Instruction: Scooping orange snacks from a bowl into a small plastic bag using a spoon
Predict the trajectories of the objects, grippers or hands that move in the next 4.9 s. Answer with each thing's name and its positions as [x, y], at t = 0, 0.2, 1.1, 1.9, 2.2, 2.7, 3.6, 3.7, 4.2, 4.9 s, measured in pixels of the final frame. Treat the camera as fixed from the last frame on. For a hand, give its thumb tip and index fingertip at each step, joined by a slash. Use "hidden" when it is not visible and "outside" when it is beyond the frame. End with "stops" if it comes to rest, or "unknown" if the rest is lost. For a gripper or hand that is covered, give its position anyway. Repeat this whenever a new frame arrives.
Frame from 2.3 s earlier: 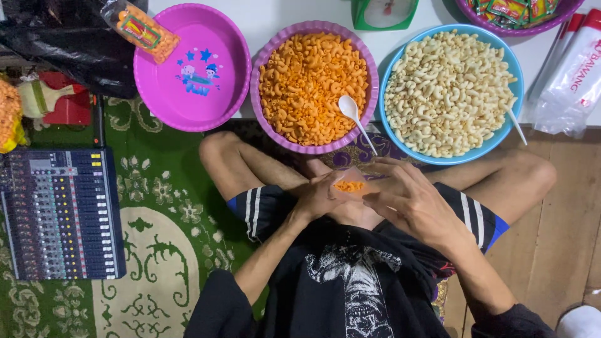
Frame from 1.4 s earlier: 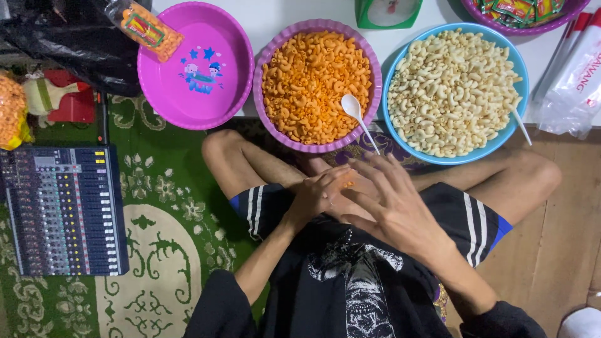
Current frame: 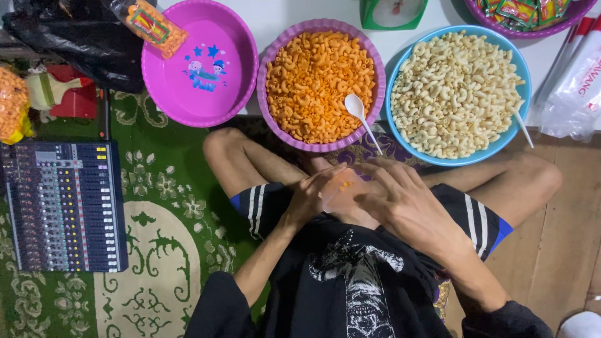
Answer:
small clear plastic bag of orange snacks: [342, 191] [337, 186] [278, 137] [268, 127] [278, 132] [325, 149] [342, 167] [337, 166] [317, 159] [285, 131]
white plastic spoon: [362, 119] [362, 119] [366, 99] [355, 86] [369, 88] [396, 107] [380, 172] [394, 159] [390, 100] [370, 95]
left hand: [343, 188]/[344, 169] [337, 184]/[337, 167] [293, 133]/[282, 120] [290, 118]/[274, 105] [295, 131]/[282, 116] [326, 159]/[323, 137] [339, 182]/[331, 160] [340, 176]/[329, 155] [306, 149]/[307, 134] [272, 125]/[272, 114]
right hand: [362, 206]/[363, 198] [359, 202]/[359, 186] [380, 101]/[379, 95] [369, 86]/[363, 84] [386, 87]/[382, 82] [421, 101]/[416, 98] [399, 179]/[386, 173] [416, 165]/[411, 169] [400, 100]/[400, 95] [382, 95]/[380, 92]

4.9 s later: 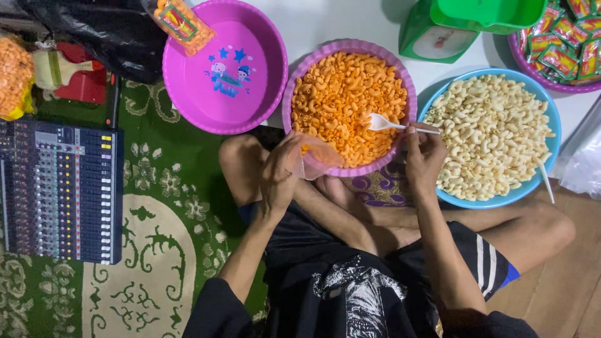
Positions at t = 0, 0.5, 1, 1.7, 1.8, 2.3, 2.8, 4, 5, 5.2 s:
small clear plastic bag of orange snacks: [312, 156] [317, 152] [332, 153] [330, 154] [330, 155] [331, 157] [306, 150] [337, 160] [313, 154] [302, 147]
white plastic spoon: [401, 127] [413, 132] [416, 144] [366, 177] [364, 178] [373, 172] [391, 119] [388, 170] [425, 146] [429, 130]
left hand: [299, 147]/[301, 137] [301, 147]/[309, 135] [313, 151]/[318, 140] [311, 164]/[315, 142] [312, 164]/[313, 144] [328, 167]/[322, 148] [311, 156]/[292, 142] [323, 171]/[320, 152] [325, 172]/[307, 156] [322, 163]/[306, 151]
right hand: [413, 129]/[411, 125] [429, 136]/[428, 130] [442, 144]/[437, 139] [376, 187]/[365, 185] [371, 189]/[362, 181] [383, 179]/[379, 181] [403, 123]/[402, 119] [403, 172]/[398, 177] [446, 152]/[446, 149] [444, 133]/[444, 132]

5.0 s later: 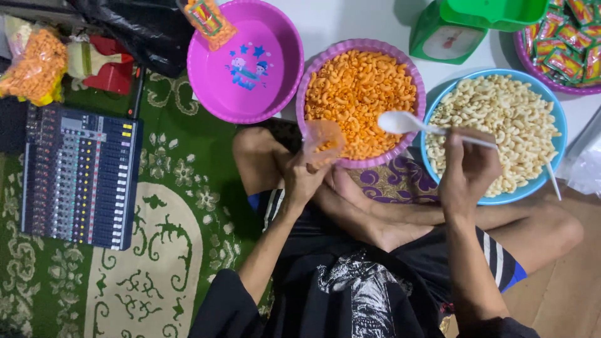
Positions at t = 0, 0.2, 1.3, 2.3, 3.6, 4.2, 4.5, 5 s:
small clear plastic bag of orange snacks: [323, 143] [313, 136] [333, 135] [336, 138] [351, 159] [350, 164] [353, 166] [362, 174]
white plastic spoon: [431, 130] [436, 120] [416, 121] [414, 115] [379, 173] [384, 174] [383, 177] [392, 189]
left hand: [334, 161]/[317, 144] [331, 153]/[316, 140] [332, 150]/[322, 129] [330, 144]/[326, 129] [352, 169]/[344, 148] [347, 174]/[344, 153] [358, 181]/[348, 157] [369, 196]/[359, 170]
right hand: [452, 135]/[452, 132] [450, 123]/[450, 122] [433, 122]/[431, 117] [432, 115]/[430, 111] [394, 185]/[379, 180] [395, 190]/[384, 181] [389, 185]/[378, 184] [390, 192]/[398, 201]

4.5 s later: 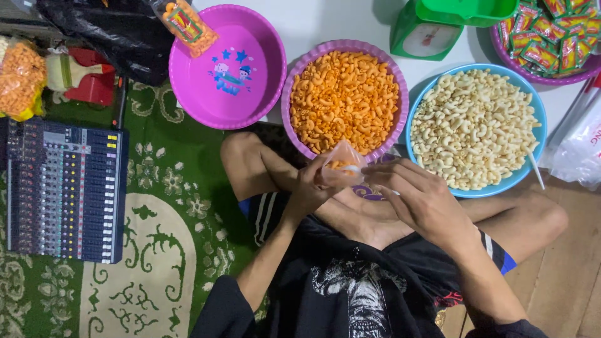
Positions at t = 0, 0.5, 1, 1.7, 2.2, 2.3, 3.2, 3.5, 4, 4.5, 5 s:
small clear plastic bag of orange snacks: [342, 165] [351, 173] [330, 161] [315, 146] [321, 150] [326, 151] [348, 165] [349, 168] [340, 169] [344, 164] [348, 171]
white plastic spoon: [368, 176] [377, 187] [456, 126] [391, 118] [411, 121] [420, 124] [369, 179] [365, 182] [371, 183] [377, 172] [379, 182]
left hand: [347, 181]/[336, 157] [359, 194]/[348, 170] [330, 175]/[318, 154] [308, 147]/[299, 135] [314, 150]/[306, 138] [320, 156]/[311, 140] [349, 184]/[338, 160] [353, 184]/[339, 161] [331, 177]/[334, 156] [342, 196]/[338, 176] [347, 201]/[342, 178]
right hand: [374, 184]/[364, 183] [375, 191]/[384, 198] [477, 130]/[477, 127] [402, 116]/[400, 114] [428, 121]/[425, 118] [440, 124]/[438, 122] [378, 186]/[372, 183] [376, 190]/[372, 188] [382, 186]/[378, 187] [386, 173]/[382, 172] [387, 186]/[380, 180]

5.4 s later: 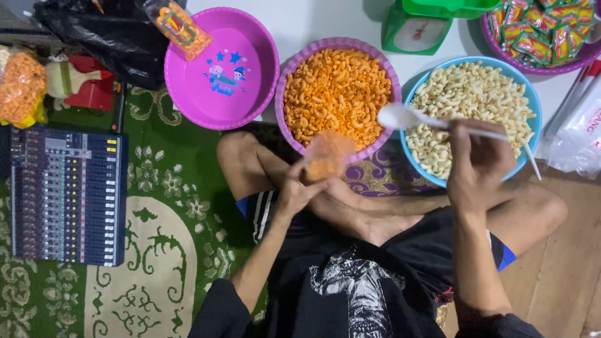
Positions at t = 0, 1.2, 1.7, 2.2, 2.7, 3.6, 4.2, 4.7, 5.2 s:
small clear plastic bag of orange snacks: [327, 157] [302, 128] [310, 138] [306, 134] [304, 136] [330, 163] [336, 166] [347, 175] [351, 178]
white plastic spoon: [436, 123] [390, 106] [390, 107] [392, 108] [380, 103] [350, 166] [356, 174] [370, 188] [371, 190]
left hand: [329, 183]/[314, 159] [302, 132]/[287, 119] [304, 143]/[295, 129] [310, 144]/[292, 130] [303, 144]/[288, 130] [322, 169]/[320, 150] [340, 180]/[326, 161] [352, 202]/[338, 171] [354, 202]/[346, 171]
right hand: [460, 124]/[459, 125] [402, 102]/[400, 101] [403, 103]/[402, 101] [408, 106]/[407, 104] [388, 99]/[387, 96] [365, 170]/[358, 171] [363, 178]/[359, 175] [389, 193]/[373, 186] [389, 198]/[367, 187]

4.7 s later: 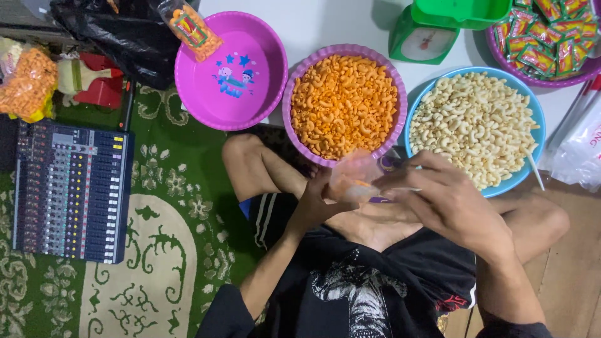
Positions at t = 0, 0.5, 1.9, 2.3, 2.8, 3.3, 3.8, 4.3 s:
small clear plastic bag of orange snacks: [353, 178] [357, 182] [305, 146] [309, 144] [325, 153] [335, 162] [337, 169] [346, 173]
white plastic spoon: [379, 191] [381, 193] [395, 118] [392, 119] [412, 126] [364, 160] [362, 178] [382, 196]
left hand: [357, 206]/[344, 175] [360, 205]/[352, 175] [310, 149]/[293, 140] [316, 148]/[297, 137] [329, 158]/[314, 146] [337, 177]/[322, 158] [349, 184]/[333, 166] [348, 196]/[337, 182]
right hand: [398, 196]/[381, 189] [399, 200]/[376, 190] [405, 116]/[406, 116] [396, 112]/[396, 112] [433, 123]/[432, 122] [370, 168]/[368, 169] [371, 184]/[373, 188] [384, 199]/[390, 201]

